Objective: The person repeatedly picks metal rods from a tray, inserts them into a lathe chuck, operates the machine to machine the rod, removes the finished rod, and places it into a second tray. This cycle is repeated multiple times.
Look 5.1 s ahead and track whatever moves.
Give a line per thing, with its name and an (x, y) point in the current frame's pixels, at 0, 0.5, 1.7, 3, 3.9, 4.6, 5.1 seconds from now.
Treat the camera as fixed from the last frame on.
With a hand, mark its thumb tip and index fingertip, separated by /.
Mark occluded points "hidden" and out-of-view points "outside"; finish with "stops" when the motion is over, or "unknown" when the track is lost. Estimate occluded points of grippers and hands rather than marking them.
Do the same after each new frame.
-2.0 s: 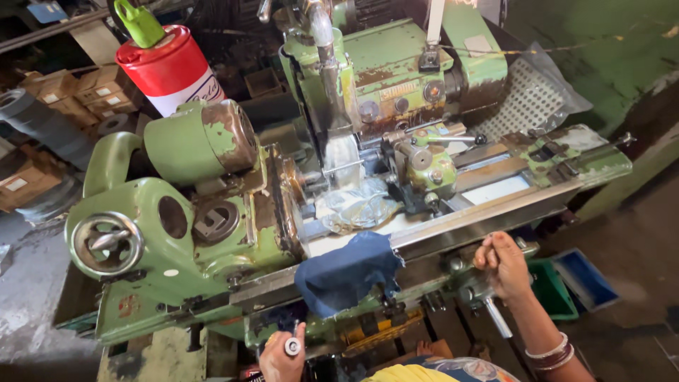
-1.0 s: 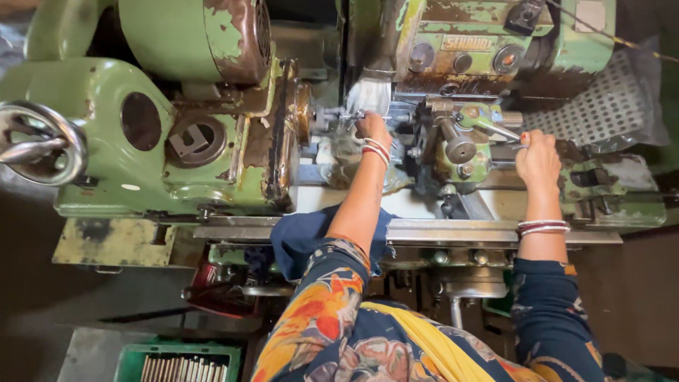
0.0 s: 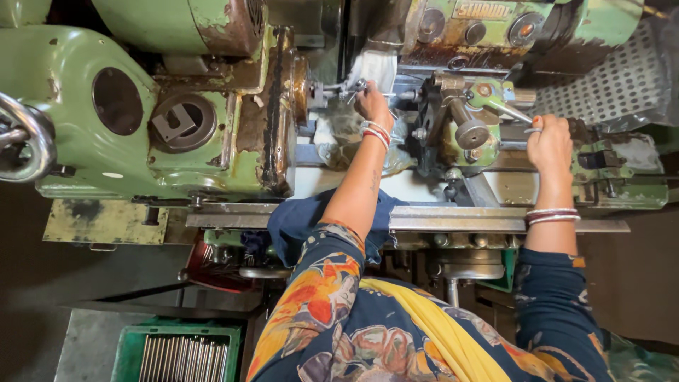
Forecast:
steel rod: (388, 94) (382, 103) (394, 95) (275, 349) hidden hidden hidden
small metal clamp collar: (344, 91) hidden hidden (283, 286) (303, 280) (360, 263) (354, 261)
small metal clamp collar: (360, 86) (349, 93) (338, 96) (343, 90) stops
left hand: (366, 71)/(369, 79) (356, 75)/(361, 86) (350, 77)/(361, 80) (287, 293)/(276, 284) (273, 318)/(268, 313) outside outside
right hand: (538, 116)/(539, 117) (532, 123)/(538, 127) (656, 182)/(663, 165) (298, 278)/(296, 285) (329, 272)/(333, 275) (387, 252)/(388, 258) (380, 250)/(380, 258)

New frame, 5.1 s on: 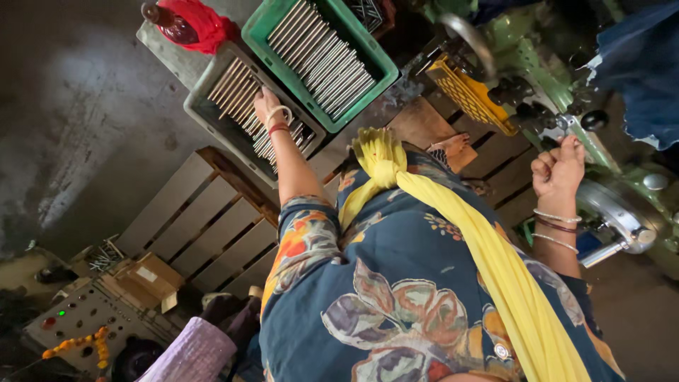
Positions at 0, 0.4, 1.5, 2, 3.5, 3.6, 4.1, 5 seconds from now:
steel rod: (261, 93) (250, 78) (515, 64) (476, 38) (552, 110) (623, 108) outside outside
small metal clamp collar: (567, 123) (564, 116) (536, 55) hidden (552, 110) (623, 108) outside outside
left hand: (259, 77)/(261, 83) (251, 72)/(260, 69) (533, 61)/(538, 47) (530, 121)/(525, 108) (589, 117)/(555, 110) (671, 119)/(636, 101) outside outside
right hand: (575, 136)/(564, 143) (572, 129)/(562, 137) (567, 66)/(555, 75) (509, 109)/(511, 135) (603, 173)/(594, 169) outside outside outside

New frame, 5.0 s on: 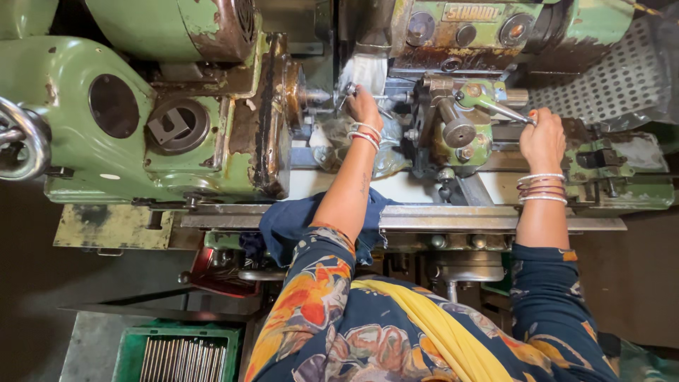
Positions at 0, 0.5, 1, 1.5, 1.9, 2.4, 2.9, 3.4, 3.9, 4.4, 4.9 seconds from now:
steel rod: (382, 98) (382, 98) (382, 98) (382, 98) (382, 98) (372, 114) (371, 119) (371, 105) (366, 106) (300, 139) (205, 187)
steel rod: (353, 93) (353, 92) (352, 92) (352, 91) (352, 91) (345, 104) (344, 105) (367, 98) (365, 100) (362, 95) (362, 95)
small metal clamp collar: (350, 90) (351, 89) (350, 89) (351, 88) (351, 88) (342, 102) (340, 103) (338, 97) stops
small metal clamp collar: (335, 98) (335, 98) (335, 98) (335, 98) (335, 98) hidden hidden hidden hidden hidden (187, 194)
left hand: (354, 75)/(354, 83) (355, 75)/(357, 84) (354, 76)/(355, 83) (356, 72)/(360, 81) (354, 69)/(359, 81) (347, 85)/(351, 98) (343, 86)/(347, 95) (335, 77)/(349, 77) (336, 78)/(349, 78) (395, 115)/(389, 112) (209, 198)/(196, 193)
right hand: (531, 111)/(534, 113) (530, 113)/(534, 112) (530, 112)/(534, 110) (530, 113)/(533, 110) (527, 115)/(519, 121) (532, 111)/(529, 111) (534, 112)/(532, 111) (529, 108)/(529, 113) (541, 132)/(538, 115) (560, 222)/(560, 217) (453, 271)/(456, 262)

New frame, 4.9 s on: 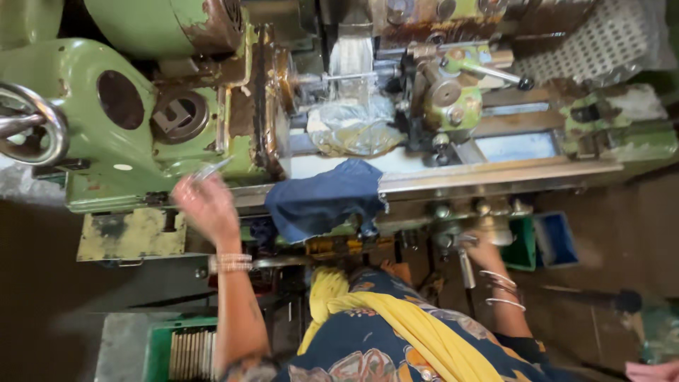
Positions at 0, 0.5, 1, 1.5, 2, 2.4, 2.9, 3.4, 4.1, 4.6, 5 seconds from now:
steel rod: (211, 170) (293, 283) (292, 290) (285, 286) (237, 353) hidden hidden hidden hidden hidden hidden
small metal clamp collar: (195, 179) (296, 274) (296, 286) (296, 249) (375, 240) (369, 238) (384, 245) (391, 234) (374, 231) (365, 240) (363, 252)
left hand: (215, 179)/(203, 176) (299, 276)/(288, 265) (302, 288)/(288, 275) (281, 284)/(280, 280) (231, 336)/(219, 340) (269, 345)/(250, 340) (239, 352)/(223, 341) (221, 342)/(173, 354) outside outside outside
right hand: (459, 236)/(461, 228) (312, 265)/(311, 270) (302, 274)/(309, 285) (313, 240)/(314, 242) (390, 236)/(391, 242) (385, 236)/(385, 243) (398, 239)/(398, 246) (406, 233)/(407, 239) (385, 227)/(391, 235) (379, 235)/(381, 241) (378, 251)/(379, 258)

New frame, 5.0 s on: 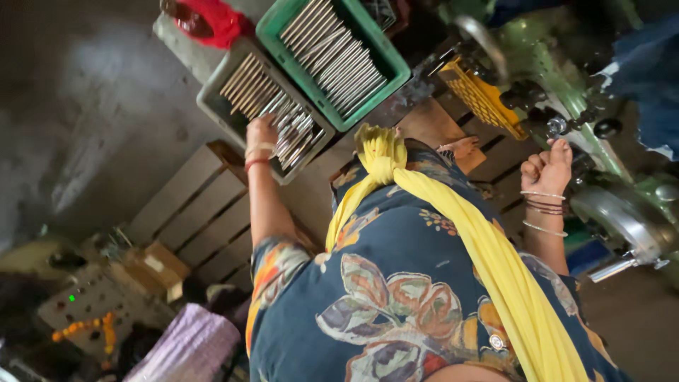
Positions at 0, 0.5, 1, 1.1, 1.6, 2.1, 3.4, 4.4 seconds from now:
steel rod: (269, 117) (378, 19) (461, 107) (471, 110) (512, 89) outside outside outside
small metal clamp collar: (557, 126) (511, 85) (497, 68) (503, 75) (505, 123) outside outside outside
left hand: (277, 117)/(276, 107) (376, 32)/(387, 22) (486, 84)/(500, 63) (496, 83)/(507, 67) (531, 121)/(519, 112) outside outside outside
right hand: (565, 140)/(554, 145) (515, 102)/(509, 107) (511, 90)/(505, 91) (519, 89)/(514, 88) (507, 114)/(480, 130) outside outside outside

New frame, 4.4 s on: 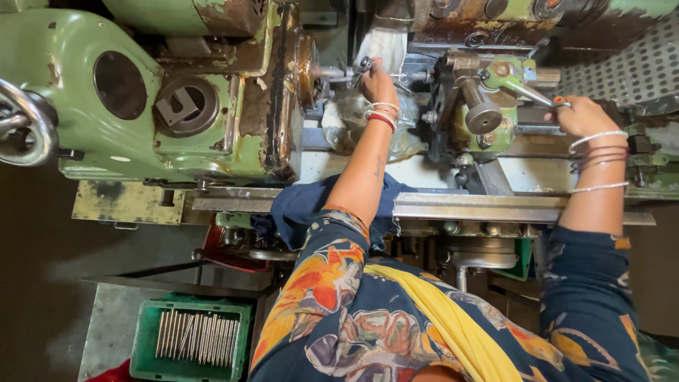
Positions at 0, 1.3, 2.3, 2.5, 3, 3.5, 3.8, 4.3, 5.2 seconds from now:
tailstock lever with black knob: (530, 93) (541, 91) (552, 83) (552, 83) hidden hidden hidden hidden hidden
steel rod: (395, 75) (382, 83) (409, 67) (415, 64) (265, 244) (277, 289) (271, 287) (241, 329) hidden
steel rod: (367, 67) (384, 74) (387, 62) (387, 62) hidden hidden hidden hidden hidden
small metal clamp collar: (350, 75) hidden hidden hidden (264, 237) (314, 255) (305, 249) (380, 207) (379, 215)
small metal clamp collar: (365, 64) (354, 75) (361, 62) (361, 62) hidden hidden hidden hidden hidden
left hand: (373, 45)/(380, 53) (352, 51)/(365, 52) (427, 84)/(419, 82) (426, 82)/(407, 64) (276, 233)/(261, 228) (324, 260)/(306, 247) (317, 246)/(300, 237) (262, 309)/(261, 308) (202, 348)/(200, 340)
right hand: (556, 105)/(547, 109) (563, 95)/(563, 90) (644, 202)/(639, 188) (573, 198)/(575, 191) (381, 247)/(381, 249) (331, 247)/(334, 253) (323, 238)/(327, 245) (395, 205)/(395, 205) (392, 211)/(393, 215)

